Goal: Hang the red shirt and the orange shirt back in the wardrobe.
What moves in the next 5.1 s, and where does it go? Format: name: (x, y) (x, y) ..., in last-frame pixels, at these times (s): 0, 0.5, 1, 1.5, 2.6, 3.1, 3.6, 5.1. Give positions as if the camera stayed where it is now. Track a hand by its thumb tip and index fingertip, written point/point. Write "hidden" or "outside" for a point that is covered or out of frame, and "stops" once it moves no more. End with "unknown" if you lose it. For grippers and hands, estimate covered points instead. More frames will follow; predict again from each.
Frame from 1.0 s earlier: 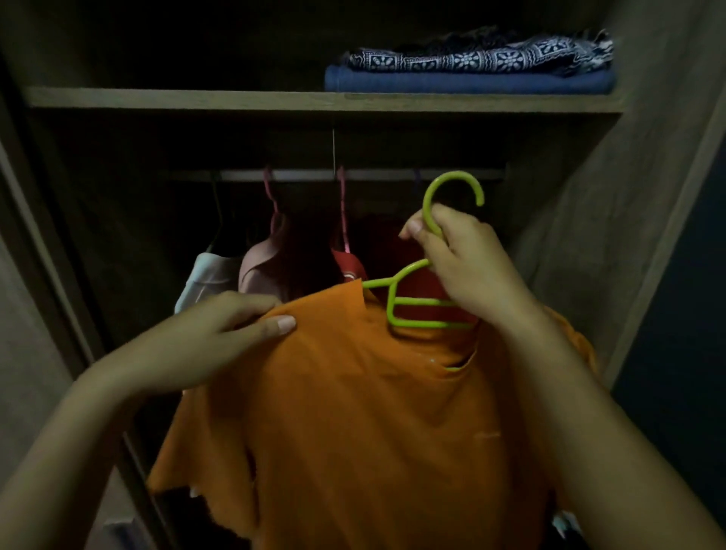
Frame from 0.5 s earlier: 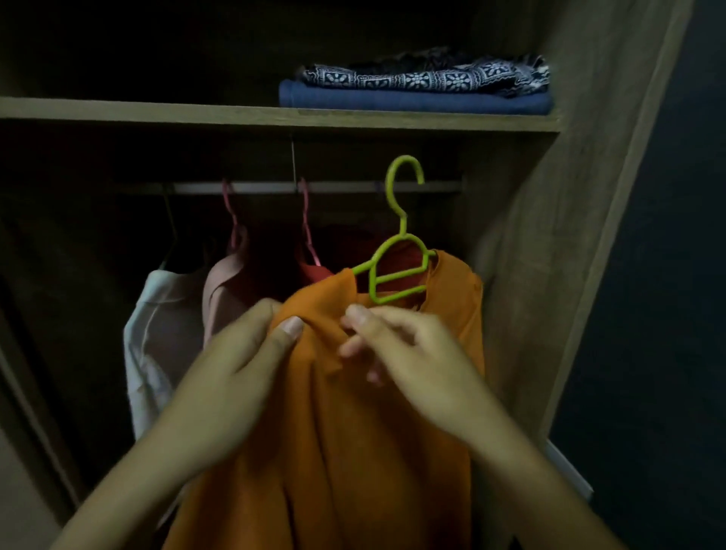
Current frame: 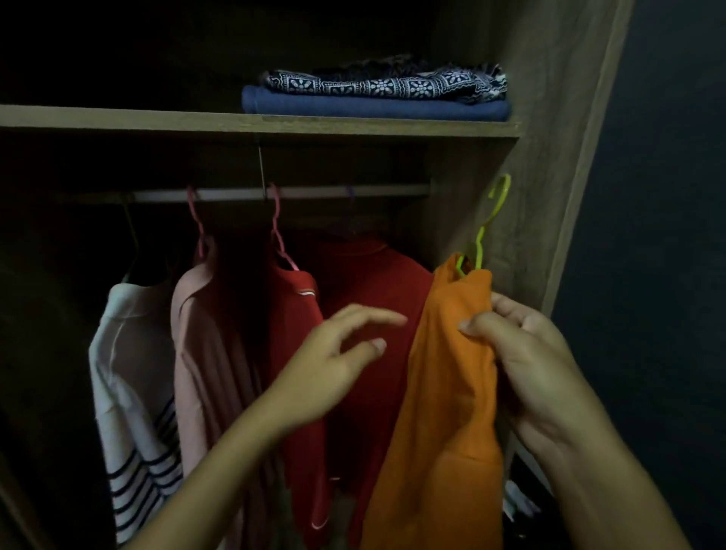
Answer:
orange shirt on green hanger: (442, 425) (508, 425) (495, 427) (435, 405) (399, 406) (389, 392) (394, 407) (394, 404)
plain red T-shirt on hanger: (363, 369) (385, 371) (363, 377) (333, 384) (326, 398) (332, 398) (335, 402) (340, 386)
left hand: (390, 346)/(418, 327) (413, 292)/(427, 256) (361, 312)/(364, 283) (315, 308)/(324, 256) (324, 321)/(320, 260) (328, 324)/(329, 261) (324, 321)/(327, 259) (330, 463)/(330, 463)
right hand: (454, 326)/(442, 306) (513, 364)/(484, 321) (489, 360)/(461, 316) (434, 338)/(414, 304) (381, 262)/(376, 263) (381, 246)/(375, 243) (366, 255)/(366, 259) (401, 493)/(398, 493)

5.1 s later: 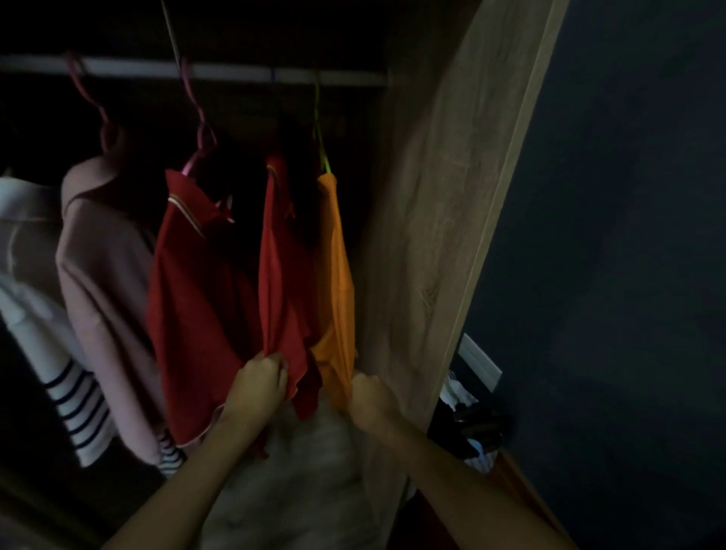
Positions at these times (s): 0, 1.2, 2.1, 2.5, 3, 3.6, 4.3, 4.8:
orange shirt on green hanger: (337, 306) (298, 343) (298, 343) (298, 343) (298, 343) hidden hidden hidden
plain red T-shirt on hanger: (286, 295) (260, 316) (260, 316) (260, 316) (260, 316) hidden hidden hidden
wooden sliding wardrobe door: hidden outside outside outside (47, 242) (216, 247) (254, 255) (223, 301)
left hand: (281, 368)/(283, 369) outside outside (8, 411)/outside (170, 366)/(120, 296) (325, 332)/(299, 273) (361, 325)/(338, 268) (337, 341)/(320, 284)
right hand: (351, 391)/(349, 391) (163, 493)/(169, 448) outside (41, 476)/(88, 389) (206, 422)/(270, 351) (308, 392)/(384, 330) (342, 383)/(410, 324) (351, 412)/(411, 345)

